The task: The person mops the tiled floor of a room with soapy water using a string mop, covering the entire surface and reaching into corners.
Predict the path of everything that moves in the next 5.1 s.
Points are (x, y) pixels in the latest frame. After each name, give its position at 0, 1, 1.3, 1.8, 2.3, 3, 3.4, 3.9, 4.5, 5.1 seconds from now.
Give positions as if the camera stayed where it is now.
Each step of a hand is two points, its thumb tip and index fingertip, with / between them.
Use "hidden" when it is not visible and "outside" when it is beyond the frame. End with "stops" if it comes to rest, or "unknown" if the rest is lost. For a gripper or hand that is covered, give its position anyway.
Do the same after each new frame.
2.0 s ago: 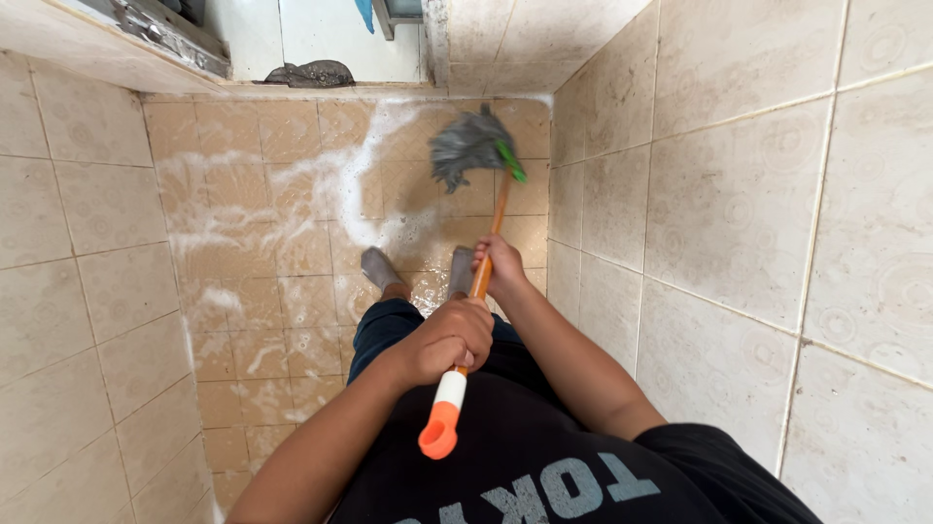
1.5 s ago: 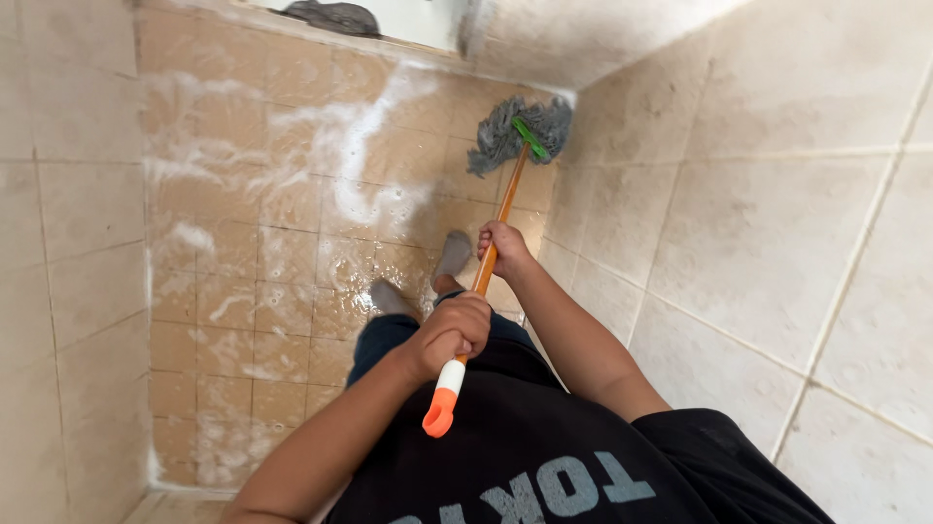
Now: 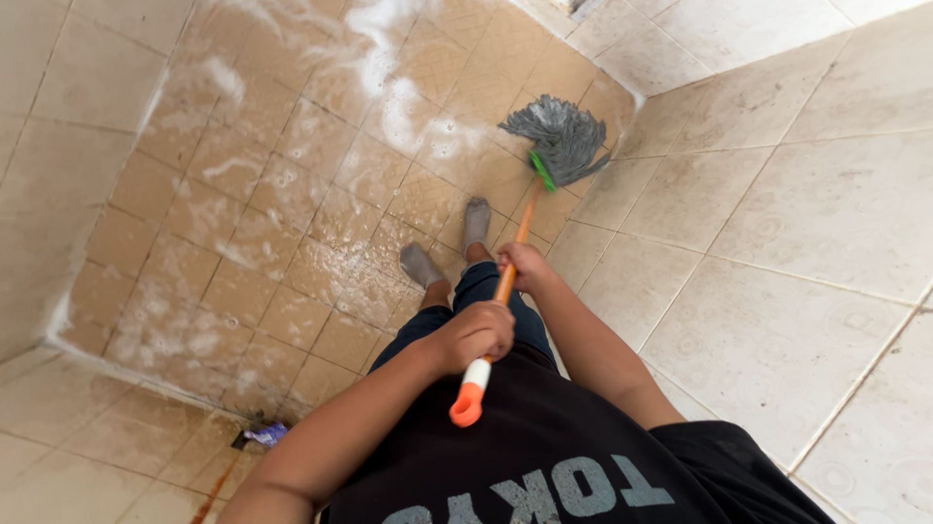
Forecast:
string mop with orange handle: (520, 240) (419, 247) (507, 241) (609, 246) (591, 231) (471, 207) (510, 201) (549, 213) (362, 157) (376, 153)
left hand: (495, 348)/(487, 354) (493, 370)/(492, 376) (559, 378)/(552, 382) (618, 343)/(610, 357) (584, 286)/(577, 293) (505, 281)/(491, 262) (533, 278)/(522, 253) (516, 281)/(523, 253) (373, 251)/(360, 221) (374, 252)/(364, 212)
right hand: (500, 246)/(503, 249) (410, 251)/(416, 250) (489, 240)/(495, 240) (586, 242)/(588, 246) (570, 237)/(570, 237) (465, 219)/(463, 218) (497, 210)/(496, 211) (528, 224)/(526, 224) (366, 180)/(365, 178) (385, 178)/(386, 177)

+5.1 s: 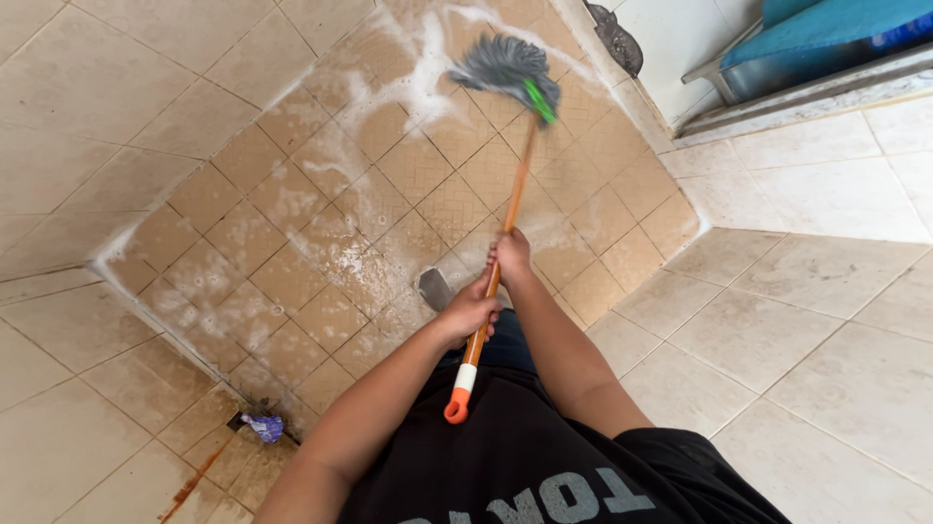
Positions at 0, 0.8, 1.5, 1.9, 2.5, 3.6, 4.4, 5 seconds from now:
string mop with orange handle: (512, 215) (467, 267) (328, 409) (345, 449) (433, 471) (436, 463) (460, 514) (455, 486)
left hand: (498, 306)/(492, 265) (473, 363)/(462, 326) (392, 455)/(373, 438) (413, 478)/(396, 466) (491, 478)/(474, 471) (511, 473)/(484, 468) (557, 523)/(520, 521) outside
right hand: (500, 233)/(500, 233) (464, 287)/(467, 284) (355, 408)/(353, 392) (380, 435)/(372, 419) (451, 441)/(450, 435) (450, 445)/(448, 439) (476, 488)/(468, 486) (471, 446)/(470, 441)

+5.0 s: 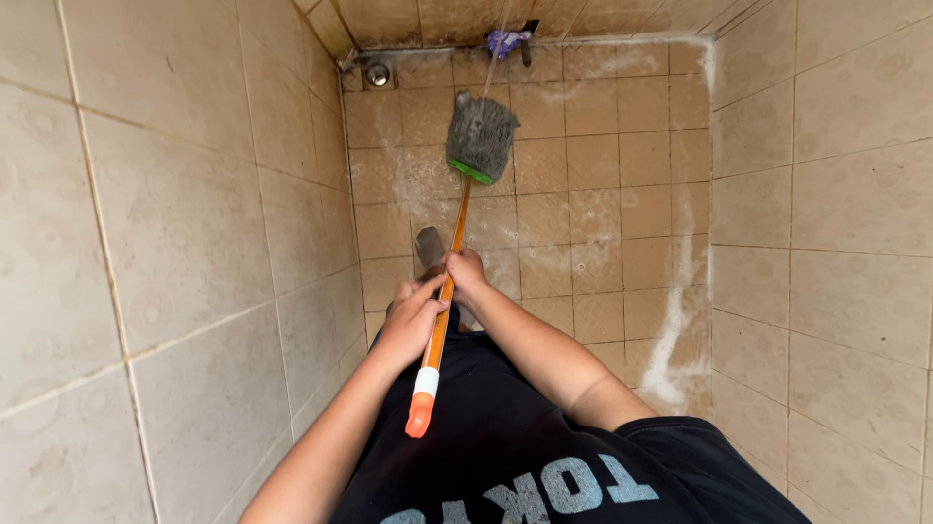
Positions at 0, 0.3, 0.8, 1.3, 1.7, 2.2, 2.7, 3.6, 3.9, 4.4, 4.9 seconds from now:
string mop with orange handle: (458, 240) (453, 189) (457, 110) (465, 88) (442, 74) (412, 41) (413, 9) (430, 35) (449, 27) (502, 71) (529, 125)
left hand: (441, 302)/(445, 276) (431, 243)/(434, 264) (377, 83)/(366, 104) (465, 4)/(468, 49) (454, 53)/(442, 77) (419, 15)/(408, 40) outside/(403, 5) (437, 12)/(423, 36) (455, 1)/(447, 26) (527, 57)/(520, 76) (594, 153)/(583, 166)
right hand: (444, 256)/(444, 255) (445, 208)/(443, 216) (472, 124)/(471, 130) (472, 90)/(470, 100) (443, 80)/(428, 102) (414, 50)/(405, 62) (404, 40)/(403, 39) (427, 77)/(431, 79) (441, 67)/(447, 63) (512, 61)/(505, 68) (529, 168)/(537, 181)

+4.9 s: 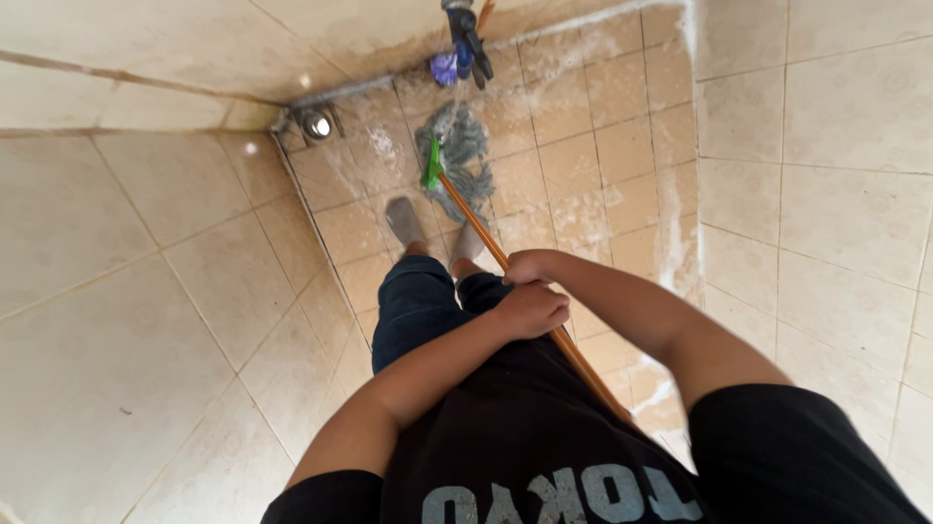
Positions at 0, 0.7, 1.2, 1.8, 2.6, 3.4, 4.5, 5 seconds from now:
string mop with orange handle: (496, 250) (473, 248) (479, 249) (475, 247) (476, 248) (464, 254) (478, 255) (480, 252)
left hand: (567, 311)/(558, 317) (428, 212)/(427, 221) (456, 187)/(463, 196) (462, 207)/(466, 213) (473, 228)/(475, 232) (460, 239)/(463, 246) (472, 232)/(476, 239) (472, 233)/(480, 237)
right hand: (503, 280)/(513, 286) (457, 224)/(455, 227) (486, 265)/(475, 262) (477, 249)/(467, 247) (477, 256)/(471, 254) (467, 270)/(462, 269) (489, 285)/(487, 268) (483, 286)/(490, 266)

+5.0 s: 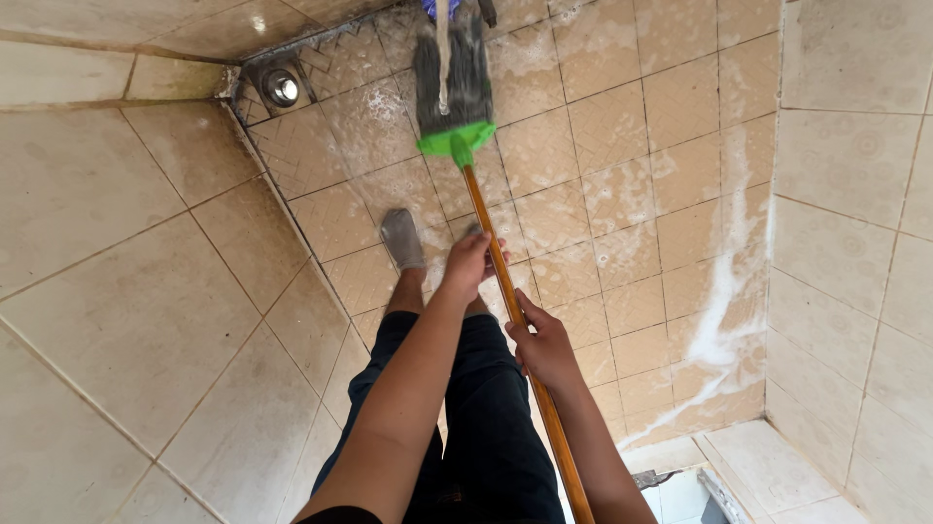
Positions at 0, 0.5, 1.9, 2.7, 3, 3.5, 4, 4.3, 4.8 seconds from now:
string mop with orange handle: (500, 265) (488, 266) (497, 272) (515, 264) (502, 261) (479, 246) (494, 208) (498, 205) (492, 216)
left hand: (488, 234)/(499, 239) (479, 234)/(487, 238) (496, 250)/(499, 254) (468, 234)/(470, 220) (461, 224)/(465, 209) (403, 55)/(394, 35) outside outside outside
right hand: (506, 325)/(515, 290) (497, 323)/(503, 284) (507, 323)/(510, 288) (532, 320)/(533, 279) (511, 308)/(504, 297) (488, 301)/(485, 302) (503, 240)/(497, 251) (509, 227)/(503, 239) (492, 248)/(492, 248)

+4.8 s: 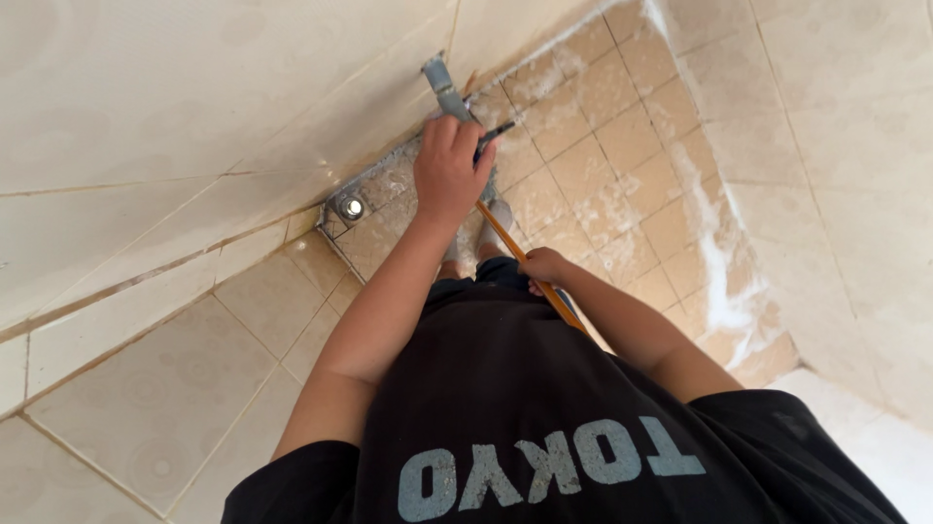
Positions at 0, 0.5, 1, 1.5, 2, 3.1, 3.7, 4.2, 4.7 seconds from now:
string mop with orange handle: (516, 253) (520, 264) (550, 316) (634, 362) (622, 333) (677, 325) (677, 238) (692, 196) (715, 131)
left hand: (496, 143)/(480, 138) (586, 324)/(581, 320) (594, 399)/(582, 398) (645, 471)/(633, 465) (618, 412)/(607, 419) (672, 339)/(665, 342) (679, 289)/(678, 280) (693, 230)/(693, 224) (721, 180)/(720, 177)
right hand: (521, 270)/(521, 271) (511, 263)/(510, 264) (528, 285)/(531, 291) (618, 311)/(614, 311) (601, 307)/(595, 308) (645, 305)/(641, 304) (641, 233)/(637, 240) (657, 193)/(648, 197) (671, 148)/(670, 152)

